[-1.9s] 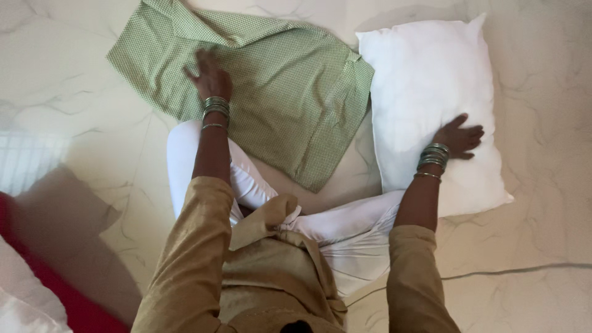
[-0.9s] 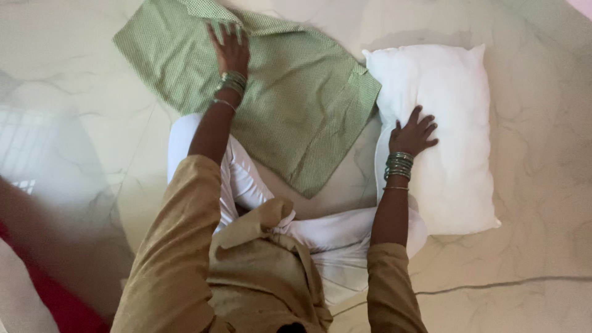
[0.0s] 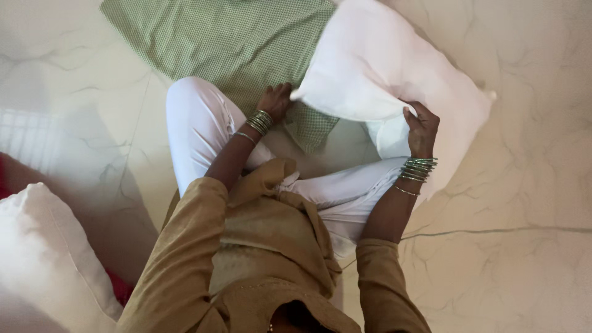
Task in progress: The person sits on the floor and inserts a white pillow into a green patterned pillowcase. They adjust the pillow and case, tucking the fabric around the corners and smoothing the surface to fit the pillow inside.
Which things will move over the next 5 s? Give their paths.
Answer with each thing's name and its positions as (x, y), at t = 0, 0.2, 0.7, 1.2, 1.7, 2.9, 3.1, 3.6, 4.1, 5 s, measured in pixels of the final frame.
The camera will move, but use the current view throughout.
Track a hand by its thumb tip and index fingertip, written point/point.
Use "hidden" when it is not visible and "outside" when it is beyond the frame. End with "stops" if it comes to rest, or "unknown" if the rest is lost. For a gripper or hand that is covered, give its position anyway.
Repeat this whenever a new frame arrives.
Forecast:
white pillow: (393, 88) (380, 94) (375, 104) (380, 95) (383, 92) (397, 93) (395, 90) (388, 87) (386, 99) (394, 87)
green patterned pillowcase: (236, 42) (227, 33) (227, 28) (231, 35) (229, 32) (243, 49) (243, 49) (244, 49) (253, 38) (252, 32)
left hand: (291, 110)/(290, 94) (274, 85)/(274, 70) (269, 72)/(257, 39) (291, 85)/(282, 50) (292, 88)/(284, 53) (296, 137)/(301, 104) (298, 137)/(302, 104) (298, 131)/(308, 104) (301, 116)/(308, 93) (343, 12)/(339, 11)
right hand: (404, 109)/(404, 102) (408, 117)/(408, 107) (401, 129)/(397, 127) (352, 119)/(356, 110) (305, 147)/(293, 122) (322, 113)/(327, 96) (365, 109)/(379, 96) (360, 58)/(376, 40) (352, 72)/(380, 47) (352, 74)/(375, 60)

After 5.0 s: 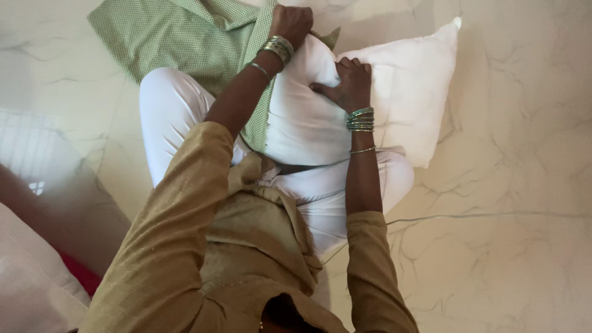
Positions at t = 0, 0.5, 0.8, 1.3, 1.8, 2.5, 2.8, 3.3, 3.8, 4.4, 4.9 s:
white pillow: (356, 102) (361, 107) (360, 113) (347, 119) (362, 111) (357, 99) (356, 95) (351, 88) (357, 86) (346, 91) (349, 100)
green patterned pillowcase: (208, 46) (232, 58) (229, 61) (234, 60) (250, 47) (254, 37) (251, 36) (246, 37) (236, 45) stops
left hand: (304, 20)/(300, 19) (331, 69)/(330, 61) (289, 97)/(295, 79) (262, 149)/(255, 147) (262, 122)/(257, 117) (277, 119)/(275, 116) (276, 118)/(273, 110) (277, 124)/(274, 125) (279, 145)/(281, 147) (281, 147)/(279, 148) (285, 157)/(280, 152)
right hand: (310, 90)/(335, 74) (325, 85)/(332, 73) (326, 86)/(336, 69) (335, 85)/(347, 72) (297, 125)/(285, 95) (295, 117)/(288, 110) (292, 127)/(273, 110) (276, 111)/(269, 97) (271, 93)/(274, 80) (350, 53)/(368, 36) (350, 76)/(379, 43)

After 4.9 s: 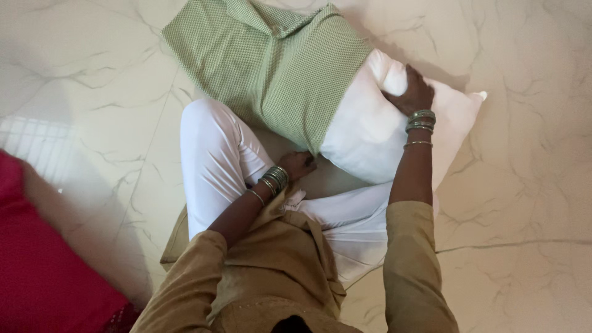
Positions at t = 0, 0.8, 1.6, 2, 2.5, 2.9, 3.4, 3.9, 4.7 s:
white pillow: (379, 113) (376, 122) (394, 125) (383, 130) (379, 126) (391, 126) (398, 129) (391, 125) (401, 122)
green patterned pillowcase: (276, 65) (272, 71) (281, 72) (278, 77) (269, 77) (270, 74) (286, 81) (285, 83) (295, 84)
left hand: (316, 166)/(310, 161) (334, 109)/(326, 110) (396, 80)/(383, 84) (383, 70)/(373, 69) (363, 52)/(353, 51) (393, 80)/(391, 70) (366, 107)/(374, 97) (329, 109)/(324, 107) (349, 151)/(347, 147)
right hand: (382, 91)/(412, 60) (374, 94)/(395, 93) (359, 107)/(371, 96) (370, 98)/(392, 85) (344, 107)/(362, 82) (333, 123)/(350, 94) (366, 94)/(383, 81) (317, 148)/(337, 113) (328, 129)/(354, 110)

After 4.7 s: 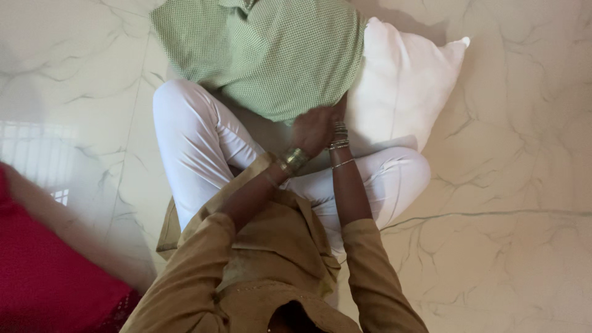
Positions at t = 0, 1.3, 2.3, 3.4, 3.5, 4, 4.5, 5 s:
white pillow: (384, 85) (361, 68) (352, 73) (332, 95) (322, 94) (290, 102) stops
green patterned pillowcase: (266, 54) (256, 25) (249, 27) (270, 31) (274, 32) (271, 22) (274, 17) (279, 16)
left hand: (331, 121)/(330, 117) (286, 107)/(283, 114) (287, 119)/(286, 123) (280, 120)/(272, 111) (278, 113)/(267, 102) (271, 123)/(263, 115) (272, 147)/(264, 141) (273, 149)/(266, 144)
right hand: (309, 100)/(335, 77) (295, 90)/(298, 78) (299, 61)/(294, 57) (367, 59)/(379, 69) (365, 70)/(371, 85) (349, 92)/(347, 89) (362, 90)/(354, 84) (346, 91)/(349, 83)

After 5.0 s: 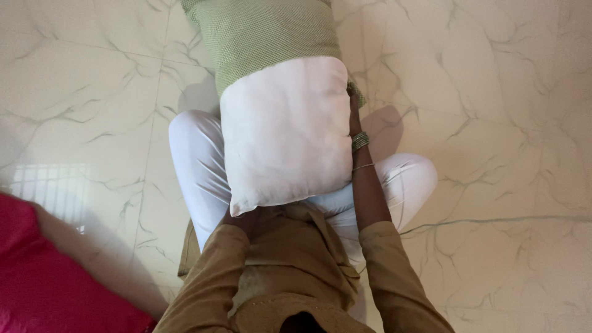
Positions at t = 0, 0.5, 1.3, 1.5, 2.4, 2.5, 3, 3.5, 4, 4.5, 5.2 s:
white pillow: (285, 111) (290, 111) (292, 111) (290, 113) (289, 104) (290, 104) (290, 115) (287, 128) (286, 127) (281, 118) (279, 122)
green patterned pillowcase: (266, 35) (275, 35) (284, 32) (286, 33) (308, 28) (308, 28) (315, 33) (311, 45) (304, 42) stops
left hand: (275, 158)/(268, 154) (274, 160)/(268, 157) (274, 159)/(270, 158) (273, 158)/(270, 158) (236, 80)/(229, 77) (230, 72)/(226, 70) (289, 60)/(293, 55) (296, 95)/(284, 87) (276, 82)/(278, 76) (247, 65)/(233, 47) (226, 68)/(227, 76)
right hand: (336, 96)/(339, 88) (351, 93)/(355, 89) (357, 83)/(352, 79) (355, 87)/(361, 78) (366, 79)/(369, 66) (365, 77)/(366, 64) (356, 93)/(351, 90) (326, 96)/(341, 89) (341, 97)/(346, 72) (340, 110)/(350, 83) (341, 111)/(340, 104)

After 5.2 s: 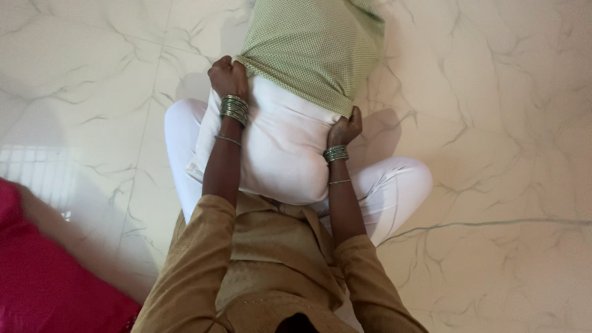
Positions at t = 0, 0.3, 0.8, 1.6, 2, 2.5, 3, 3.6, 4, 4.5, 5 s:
white pillow: (282, 123) (285, 121) (279, 119) (289, 125) (289, 126) (291, 127) (286, 152) (291, 152) (291, 141) (307, 144) (297, 140)
green patterned pillowcase: (313, 48) (314, 49) (313, 45) (312, 52) (311, 50) (311, 39) (311, 61) (313, 66) (306, 55) (331, 50) (351, 63)
left hand: (234, 65)/(234, 73) (240, 65)/(235, 72) (230, 72)/(233, 69) (232, 78)/(234, 85) (231, 81)/(234, 69) (293, 70)/(295, 65) (296, 117)/(290, 112) (283, 118)/(279, 117) (266, 105)/(266, 101) (265, 96)/(266, 101) (250, 91)/(247, 86)
right hand: (345, 117)/(344, 110) (348, 114)/(345, 105) (356, 107)/(350, 98) (357, 112)/(357, 104) (355, 109)/(361, 98) (329, 82)/(331, 75) (323, 126)/(325, 123) (354, 121)/(351, 121) (363, 123)/(347, 115) (337, 121)/(339, 95) (288, 97)/(295, 87)

